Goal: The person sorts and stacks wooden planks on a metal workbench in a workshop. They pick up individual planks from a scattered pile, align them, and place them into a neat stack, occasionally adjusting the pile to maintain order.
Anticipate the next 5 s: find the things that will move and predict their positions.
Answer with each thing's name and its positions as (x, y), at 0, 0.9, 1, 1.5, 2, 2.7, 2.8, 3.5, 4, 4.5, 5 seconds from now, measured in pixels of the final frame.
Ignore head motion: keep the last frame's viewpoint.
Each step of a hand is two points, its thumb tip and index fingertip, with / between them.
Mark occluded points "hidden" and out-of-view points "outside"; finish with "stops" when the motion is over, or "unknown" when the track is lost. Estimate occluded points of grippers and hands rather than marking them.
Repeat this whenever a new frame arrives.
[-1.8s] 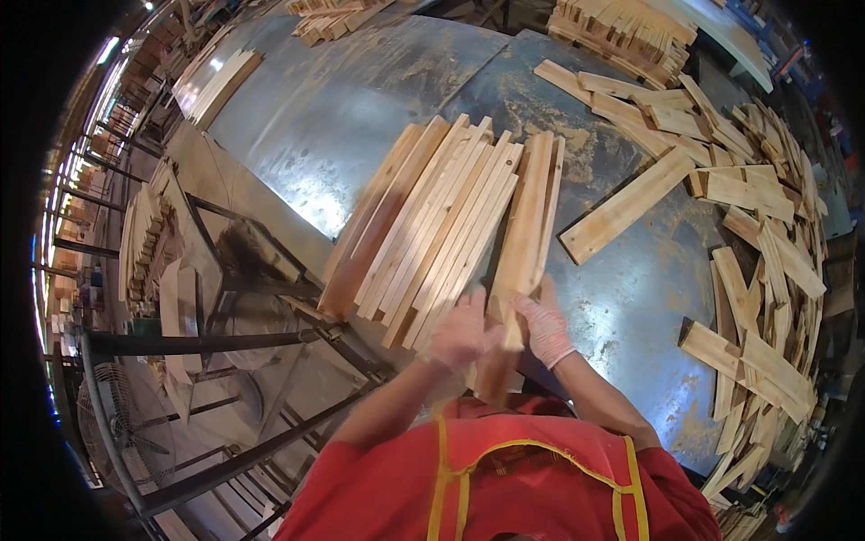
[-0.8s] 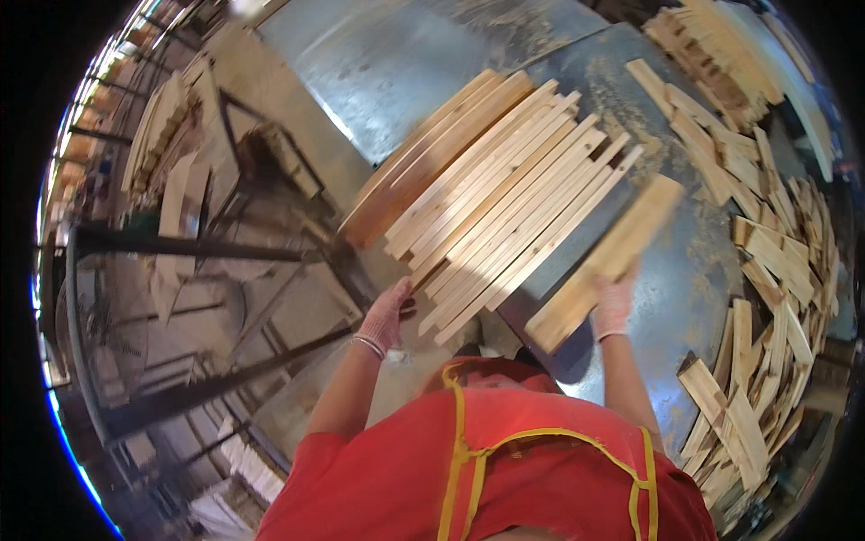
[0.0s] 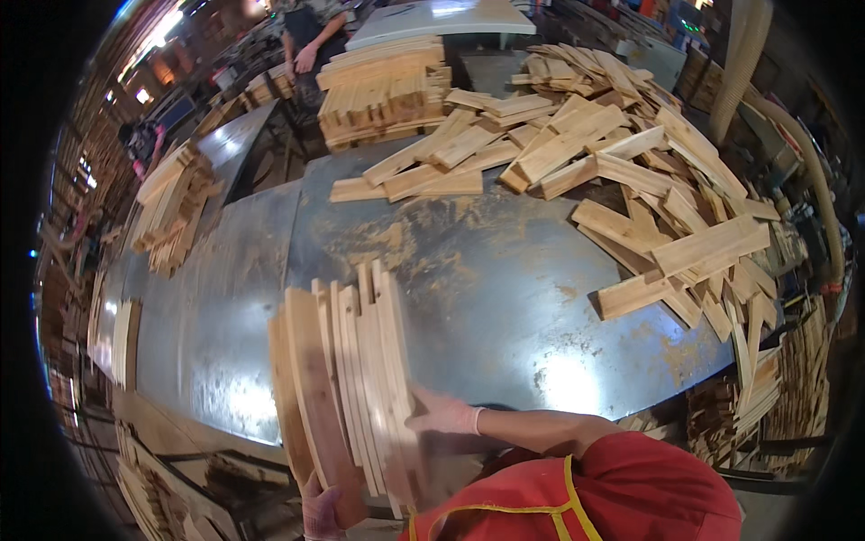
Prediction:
row of planks stacked on edge: (345, 392) (343, 379) (343, 379) (343, 379) (346, 395) (390, 389) stops
pale wooden plank: hidden (562, 212) (559, 248) (540, 311) (540, 311) (666, 323) (720, 337) (747, 430) hidden hidden hidden
tan wooden plank: hidden hidden hidden hidden hidden hidden hidden hidden (744, 346) (665, 335) (482, 363)
pair of wooden planks: hidden hidden hidden hidden hidden hidden hidden (616, 220) (675, 262) (445, 360) (427, 376)
left hand: (336, 489)/(330, 463) (396, 438)/(375, 424) (401, 436)/(379, 416) (421, 429)/(390, 400) (419, 443)/(381, 417) (475, 409)/(465, 364) (523, 386)/(523, 338) (588, 309)/(582, 256) (636, 305)/(623, 267) (465, 420)/(452, 402) (488, 421)/(456, 403)
right hand: (411, 425)/(410, 383) (564, 235)/(543, 222) (561, 276)/(535, 266) (502, 379)/(509, 350) (423, 416)/(422, 392) (663, 416)/(640, 372) (706, 421)/(686, 378) (727, 447)/(735, 444) (746, 375)/(751, 366) (672, 363)/(670, 350) (472, 372)/(488, 329)

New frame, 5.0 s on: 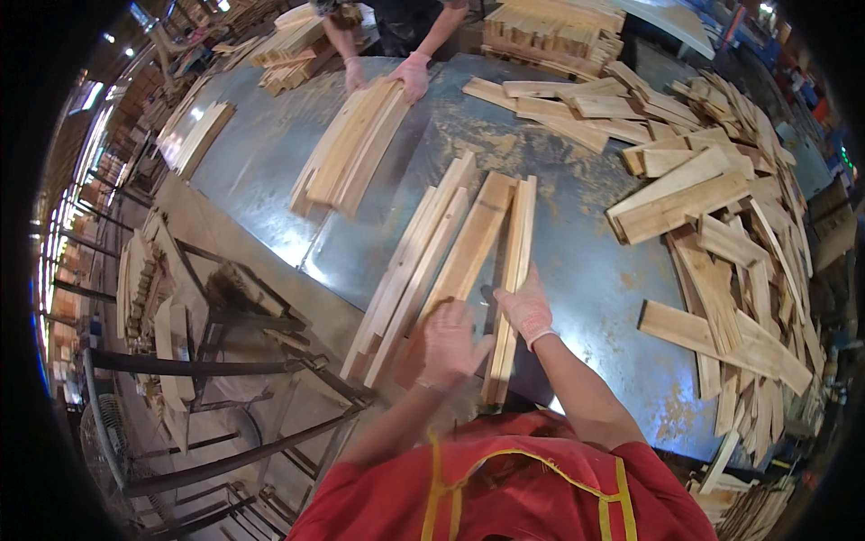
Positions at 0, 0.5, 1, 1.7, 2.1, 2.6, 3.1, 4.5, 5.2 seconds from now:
row of planks stacked on edge: (409, 270) (432, 260) (420, 241) (428, 233) (428, 233) (428, 233) (428, 233) (428, 233) (366, 224)
tan wooden plank: (514, 291) (465, 265) hidden hidden hidden hidden hidden hidden hidden
pair of wooden planks: (459, 270) (446, 258) hidden hidden hidden hidden hidden hidden hidden
wide wooden plank: hidden hidden hidden (667, 198) (667, 198) (667, 198) (667, 198) (540, 191) (375, 219)
left hand: (485, 345)/(469, 310) (414, 308)/(400, 280) (382, 258)/(380, 258) (324, 199)/(319, 196) (330, 200)/(323, 190) (330, 199)/(322, 191) (331, 200)/(322, 189) (462, 267)/(454, 223) (323, 235)/(314, 230)
right hand: (500, 291)/(537, 265) (455, 287)/(481, 264) (398, 260)/(404, 259) (442, 203)/(458, 186) (451, 213)/(467, 191) (446, 207)/(464, 188) (447, 211)/(462, 188) (509, 240)/(509, 234) (392, 260)/(412, 238)

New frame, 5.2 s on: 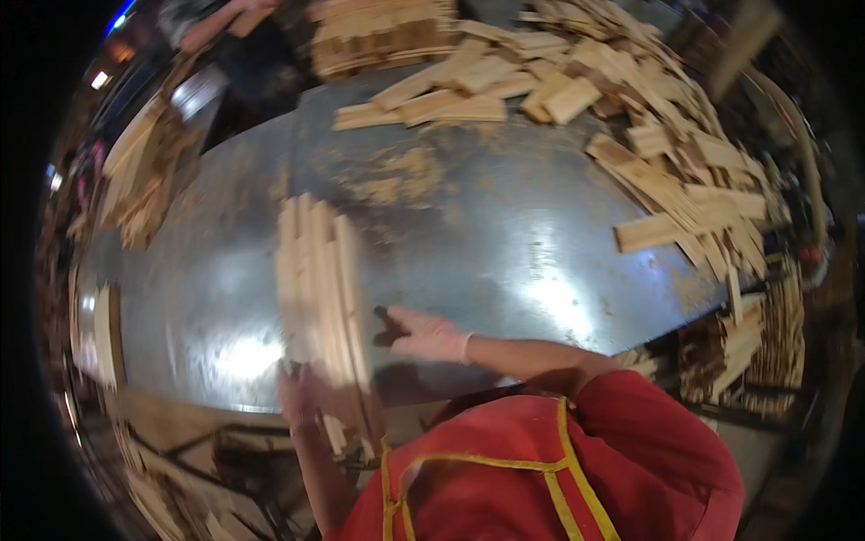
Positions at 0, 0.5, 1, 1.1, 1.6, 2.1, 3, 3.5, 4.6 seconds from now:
knotty wooden plank: (683, 223) (672, 220) (575, 256) (573, 258) (449, 339) (353, 329) hidden hidden hidden
cracked wooden plank: (642, 176) (642, 176) (592, 210) (590, 213) (515, 282) (524, 260) (781, 268) (752, 322) hidden
wooden plank: hidden hidden hidden hidden hidden hidden hidden (625, 201) (362, 318)
left hand: (305, 364)/(290, 363) (472, 346)/(446, 315) (528, 319)/(524, 275) (529, 313)/(522, 270) (474, 388)/(476, 376) (383, 393)/(354, 369) (600, 266)/(591, 257) (638, 207)/(630, 204) (379, 384)/(348, 369)
right hand: (401, 345)/(395, 309) (624, 256)/(611, 226) (586, 233)/(605, 215) (582, 217)/(595, 205) (530, 276)/(517, 254) (545, 237)/(533, 217) (742, 320)/(737, 293) (739, 329)/(745, 331) (531, 341)/(515, 310)

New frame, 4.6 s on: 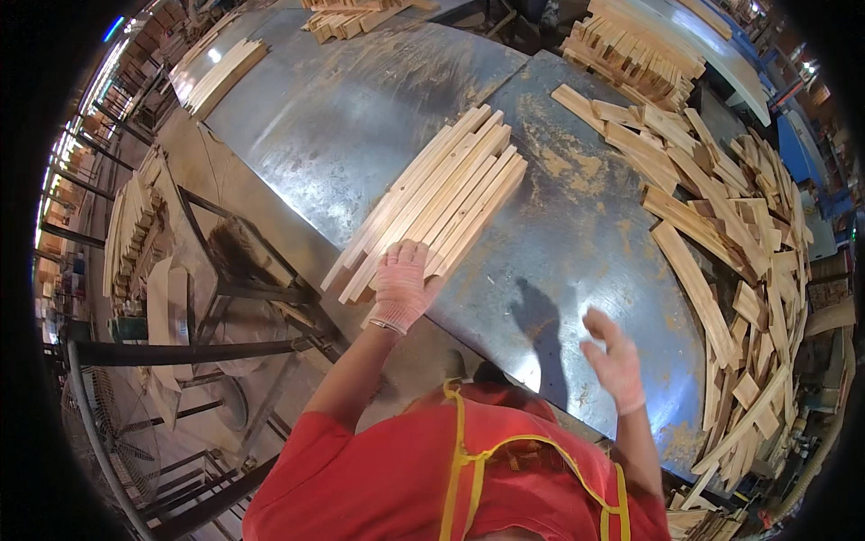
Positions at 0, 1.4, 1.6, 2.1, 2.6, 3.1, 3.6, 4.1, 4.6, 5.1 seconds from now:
row of planks stacked on edge: (432, 203) (428, 209) (434, 214) (452, 207) stops
wooden plank: hidden (689, 223) (689, 223) (675, 228) (648, 224) (490, 239) hidden hidden hidden hidden
long pale wooden plank: hidden (754, 297) (754, 297) (754, 297) (738, 301) (511, 252) hidden hidden hidden hidden
wooden plank: hidden (691, 289) (691, 289) (691, 289) (691, 289) (691, 289) (696, 296) (599, 309) (541, 261) hidden
rough cracked wooden plank: hidden (700, 236) (700, 236) (700, 236) (700, 236) (700, 236) (700, 236) (702, 239) (658, 298) (779, 261)
left hand: (434, 278)/(424, 245) (367, 199)/(363, 218) (362, 203)/(358, 217) (537, 273)/(535, 236) (610, 284)/(603, 253) (469, 331)/(461, 293) (468, 313)/(475, 273) (574, 324)/(587, 286) (503, 334)/(500, 312) (465, 284)/(473, 250)
right hand: (583, 343)/(589, 311) (443, 261)/(454, 256) (451, 259)/(460, 242) (674, 284)/(688, 269) (714, 309)/(733, 311) (483, 305)/(497, 279) (670, 278)/(684, 263) (684, 234)/(676, 237) (630, 311)/(623, 296) (759, 283)/(762, 271)

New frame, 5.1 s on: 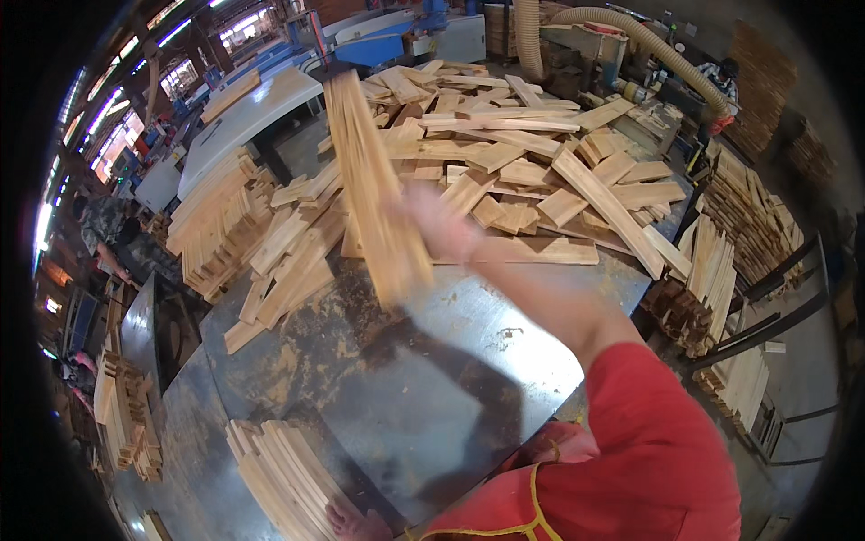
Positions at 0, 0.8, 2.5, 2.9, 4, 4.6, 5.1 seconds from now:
wooden plank: hidden hidden (559, 160) (542, 184) hidden hidden hidden
long wooden plank: hidden hidden hidden hidden (450, 414) (375, 416) (301, 452)
wooden plank: hidden hidden hidden hidden (512, 262) (388, 301) (382, 441)
left hand: (362, 509)/(332, 498) (529, 335)/(516, 312) (385, 388)/(351, 362) (509, 209)/(501, 205) (353, 494)/(331, 493) (380, 475)/(371, 479) (333, 488)/(332, 485)
right hand: (397, 229)/(392, 208) (534, 258)/(530, 230) (563, 239)/(548, 251) (532, 239)/(519, 240) (502, 348)/(495, 340) (430, 328)/(418, 323) (451, 486)/(438, 465)

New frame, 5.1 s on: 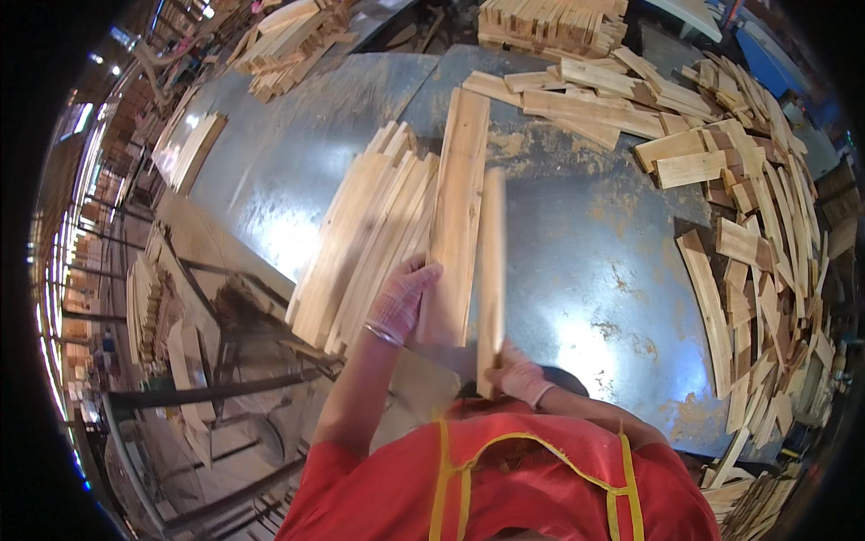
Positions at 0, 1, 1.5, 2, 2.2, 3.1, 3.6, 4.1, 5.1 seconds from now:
row of planks stacked on edge: (362, 237) (362, 237) (362, 237) (362, 237) (362, 237) (362, 237) (362, 237) (362, 237) (389, 251)
bunch of loose planks: hidden (798, 325) (794, 310) (778, 311) (764, 324) (665, 325) stops
wooden plank: hidden hidden hidden hidden hidden (553, 306) (456, 251) hidden hidden
wooden plank: hidden hidden hidden hidden hidden (680, 287) (665, 285) (618, 248) (439, 275)
left hand: (437, 269)/(437, 266) (609, 289)/(617, 266) (780, 249)/(762, 228) (760, 281)/(751, 274) (754, 303)/(749, 290) (513, 367)/(499, 317) (438, 311)/(427, 274) (433, 313)/(419, 279) (306, 264)/(313, 268)
right hand: (481, 369)/(493, 344) (785, 259)/(776, 255) (816, 348)/(810, 369) (794, 341)/(795, 343) (795, 350)/(791, 344) (554, 328)/(542, 319) (659, 319)/(670, 264) (623, 254)/(614, 248) (406, 303)/(428, 305)

